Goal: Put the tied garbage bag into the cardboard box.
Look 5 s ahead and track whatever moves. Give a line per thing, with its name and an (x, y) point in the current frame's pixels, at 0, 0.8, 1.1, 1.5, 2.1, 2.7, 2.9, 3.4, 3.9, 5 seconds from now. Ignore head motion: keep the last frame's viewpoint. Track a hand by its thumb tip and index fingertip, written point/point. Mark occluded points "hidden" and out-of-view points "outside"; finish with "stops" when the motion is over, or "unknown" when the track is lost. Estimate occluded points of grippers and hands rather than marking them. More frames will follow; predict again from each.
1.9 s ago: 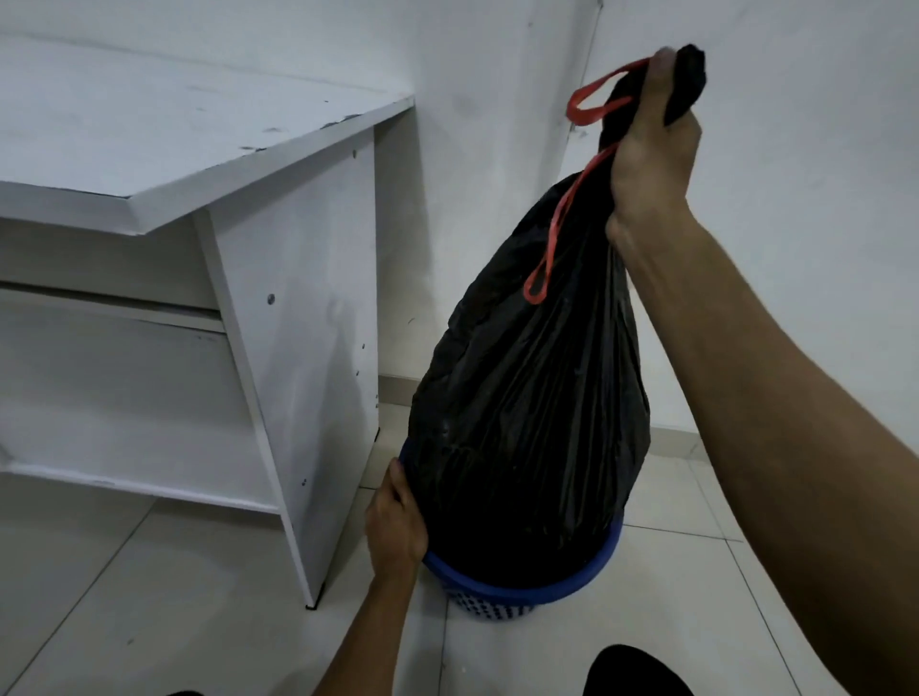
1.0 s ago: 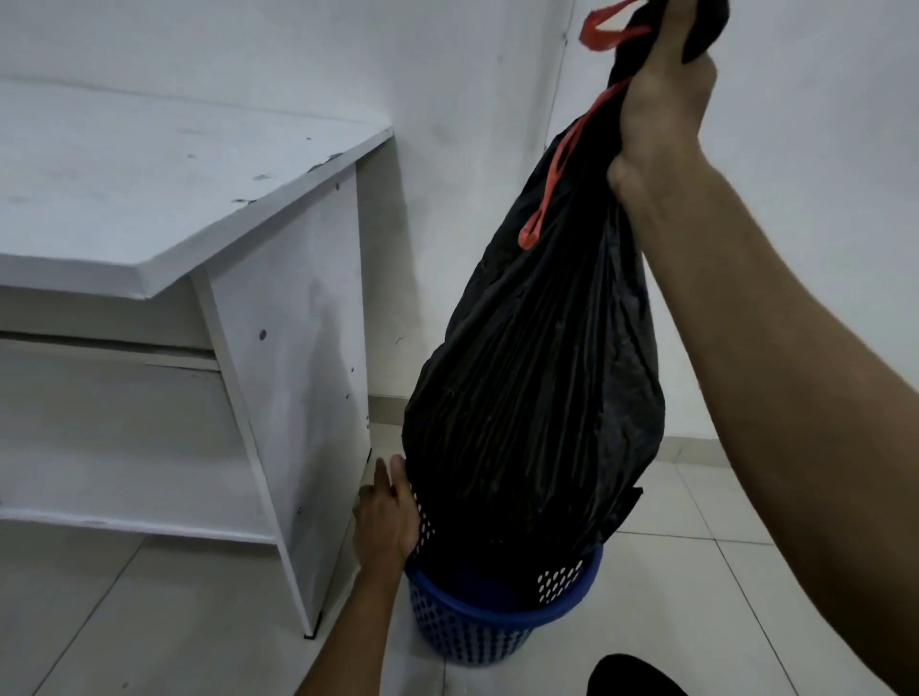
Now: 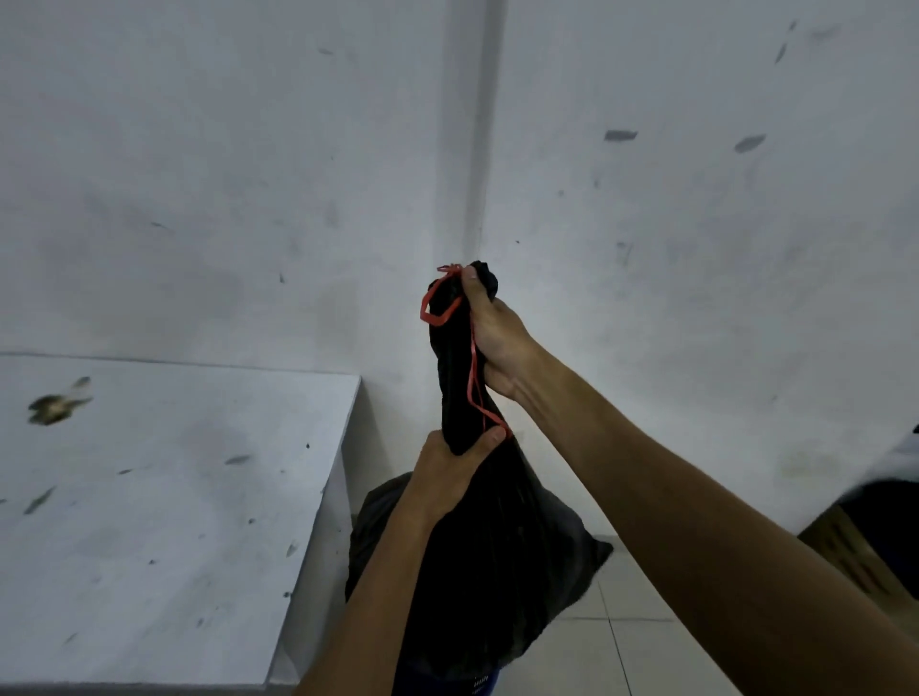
full black garbage bag with red ties: (481, 552) outside hidden hidden hidden hidden hidden outside outside outside
left hand: (503, 429)/(495, 436) (312, 589)/(389, 635) outside outside outside outside outside outside outside outside
right hand: (465, 266)/(437, 304) (411, 472)/(397, 507) outside outside outside outside outside outside outside outside

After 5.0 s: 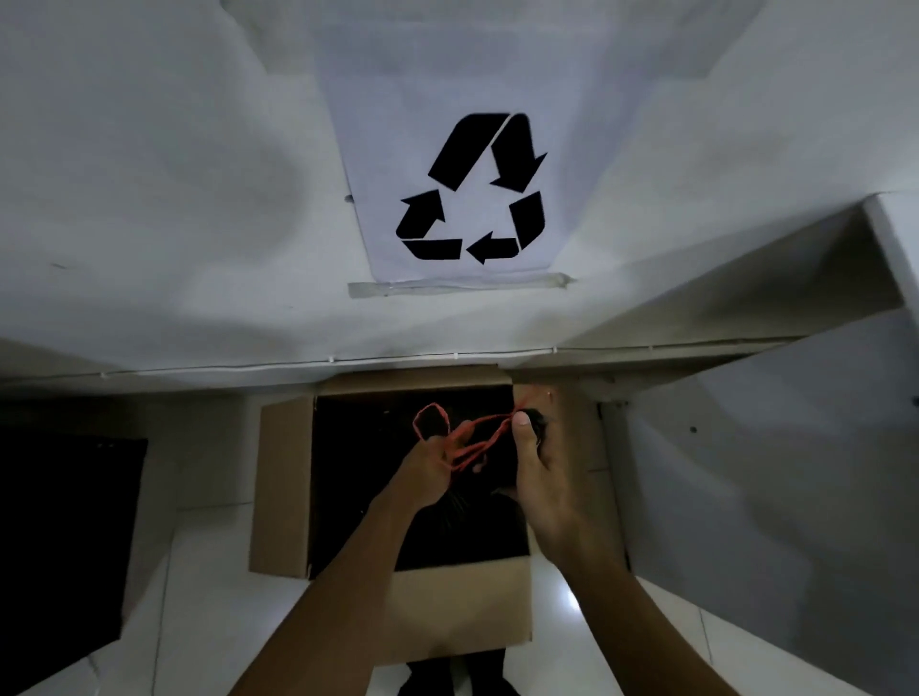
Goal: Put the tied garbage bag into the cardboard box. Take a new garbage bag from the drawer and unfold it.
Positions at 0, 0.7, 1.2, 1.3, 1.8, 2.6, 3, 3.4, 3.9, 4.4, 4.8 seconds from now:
full black garbage bag with red ties: (424, 495) (422, 479) (438, 531) (438, 531) (438, 531) hidden hidden hidden hidden hidden hidden
left hand: (453, 450)/(462, 453) (406, 468)/(407, 470) (467, 470)/(457, 435) (504, 491)/(488, 446) outside unknown
right hand: (513, 410)/(506, 411) (479, 424)/(502, 418) (540, 473)/(556, 421) (597, 508)/(608, 435) outside unknown

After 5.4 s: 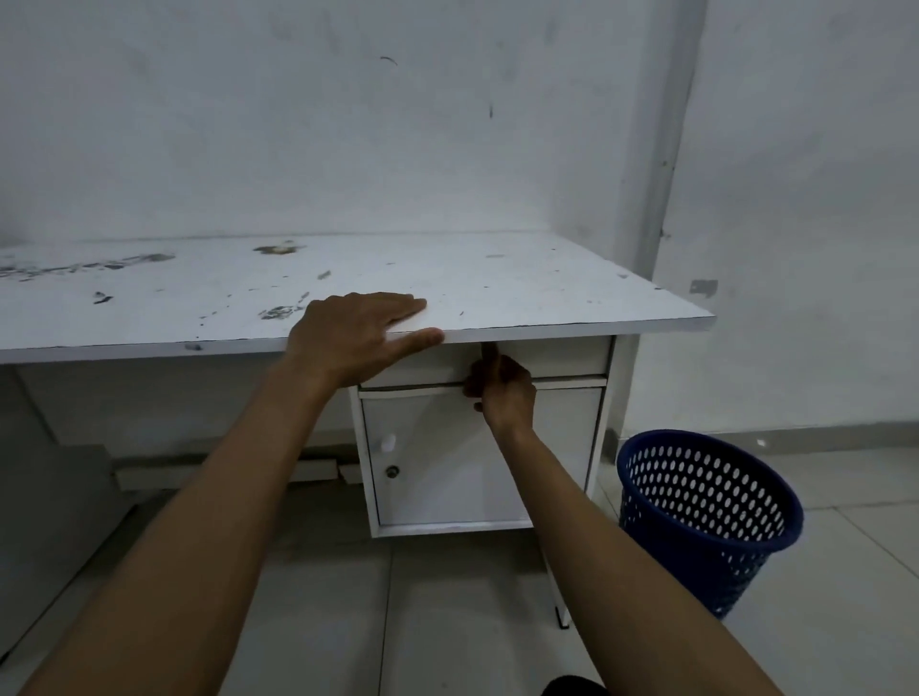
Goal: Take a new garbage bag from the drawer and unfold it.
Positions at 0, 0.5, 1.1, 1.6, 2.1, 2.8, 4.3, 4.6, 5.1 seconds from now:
white desk drawer: (485, 362) (493, 373) (499, 415) (505, 434) (516, 443) (514, 445) (483, 364) (484, 355) hidden
empty black garbage bag: hidden hidden hidden hidden (545, 374) (534, 356) (462, 278) (464, 277) (453, 288)
left hand: (439, 331)/(424, 297) (434, 325)/(423, 305) (427, 314)/(422, 318) (476, 341)/(480, 348) (523, 365)/(492, 354) (548, 366)/(490, 359) (463, 279)/(433, 264) (457, 266)/(434, 271) (442, 248)/(426, 286)
right hand: (490, 341)/(469, 373) (499, 364)/(477, 396) (506, 432)/(483, 464) (510, 456)/(484, 486) (526, 467)/(496, 499) (520, 463)/(493, 495) (490, 356)/(472, 371) (505, 355)/(489, 379) (479, 266)/(520, 247)

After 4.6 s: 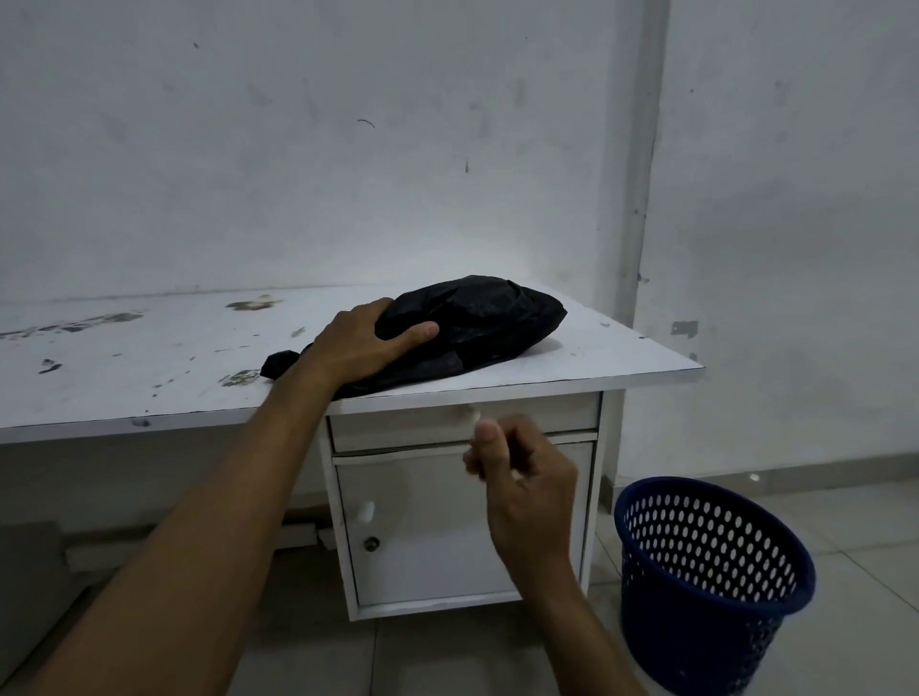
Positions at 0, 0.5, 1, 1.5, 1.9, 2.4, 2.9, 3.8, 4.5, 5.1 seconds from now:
empty black garbage bag: (442, 333) (431, 345) (435, 320) outside outside (610, 56) (667, 26) (681, 11) (902, 46) outside
left hand: (434, 323)/(411, 327) (418, 304)/(402, 343) (413, 297)/(387, 325) outside outside outside outside outside outside/(758, 18) outside/(893, 15)
right hand: (486, 423)/(470, 448) (457, 322)/(499, 299) (475, 265)/(532, 282) outside outside (717, 12)/(683, 98) outside/(600, 8) outside outside outside/(871, 44)

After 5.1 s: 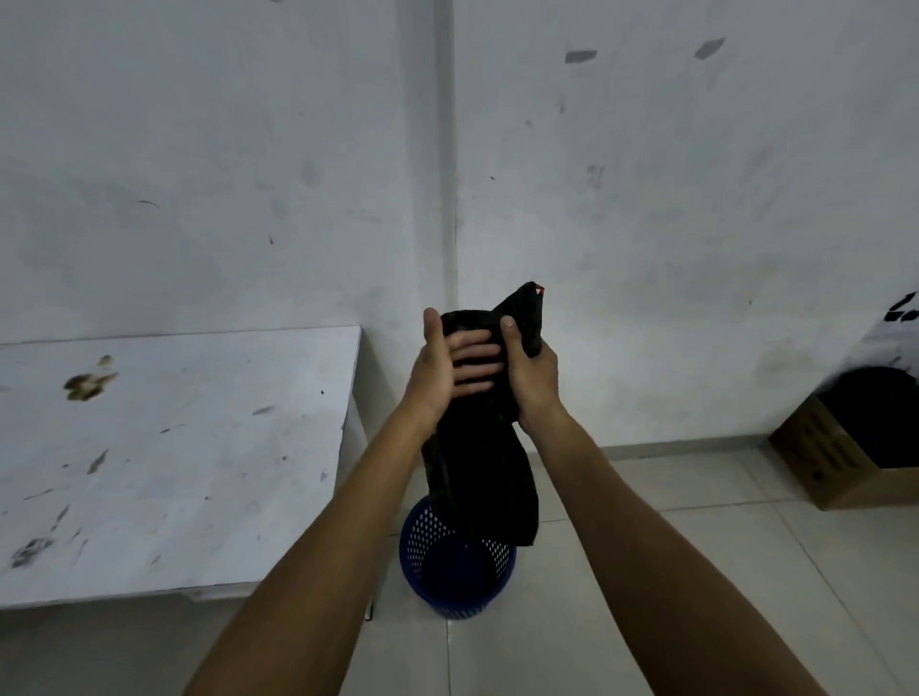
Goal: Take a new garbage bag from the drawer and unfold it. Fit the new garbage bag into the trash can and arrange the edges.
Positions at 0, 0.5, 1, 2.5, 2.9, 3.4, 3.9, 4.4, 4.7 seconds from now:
empty black garbage bag: (485, 428) (488, 437) (486, 470) (474, 551) (480, 563) (464, 555) (464, 559) (465, 543) (472, 543)
left hand: (429, 310)/(489, 334) (419, 353)/(481, 373) (435, 379)/(487, 410) (427, 510)/(427, 502) (446, 528)/(442, 517) (448, 505)/(448, 506) (443, 512)/(448, 514) (410, 513)/(408, 514) (452, 515)/(434, 488)
right hand: (501, 317)/(492, 333) (508, 322)/(497, 353) (488, 382)/(490, 392) (492, 504)/(498, 498) (479, 519)/(490, 511) (465, 489)/(463, 491) (465, 512)/(477, 507) (504, 499)/(506, 497) (493, 502)/(486, 495)

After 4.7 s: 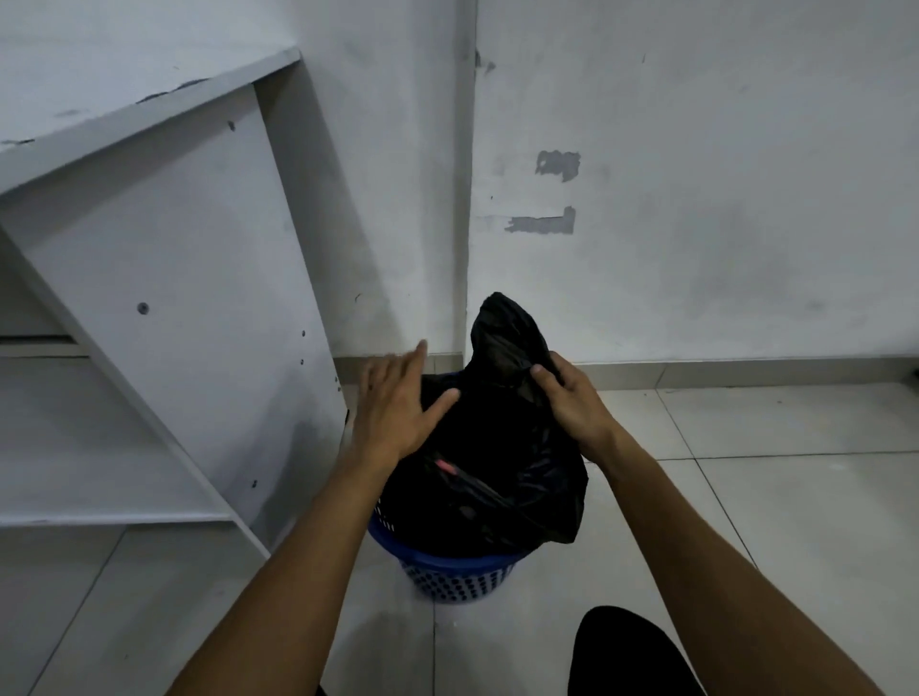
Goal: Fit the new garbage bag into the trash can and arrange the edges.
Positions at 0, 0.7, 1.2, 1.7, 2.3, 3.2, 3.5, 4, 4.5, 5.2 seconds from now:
empty black garbage bag: (488, 445) (489, 443) (477, 482) (470, 459) (474, 457) (459, 463) (453, 484) (451, 496) (452, 494) (457, 490)
left hand: (452, 385)/(418, 339) (378, 370)/(369, 388) (409, 383)/(399, 393) (395, 382)/(374, 364) (391, 407)/(386, 395) (439, 476)/(426, 498) (383, 511)/(380, 524) (394, 503)/(343, 480) (422, 492)/(396, 455) (389, 443)/(373, 414)
right hand: (534, 367)/(520, 359) (587, 383)/(606, 363) (451, 406)/(471, 398) (494, 364)/(508, 378) (488, 376)/(482, 371) (490, 467)/(506, 450) (468, 525)/(502, 484) (478, 551)/(552, 519) (521, 499)/(555, 499) (431, 419)/(467, 425)

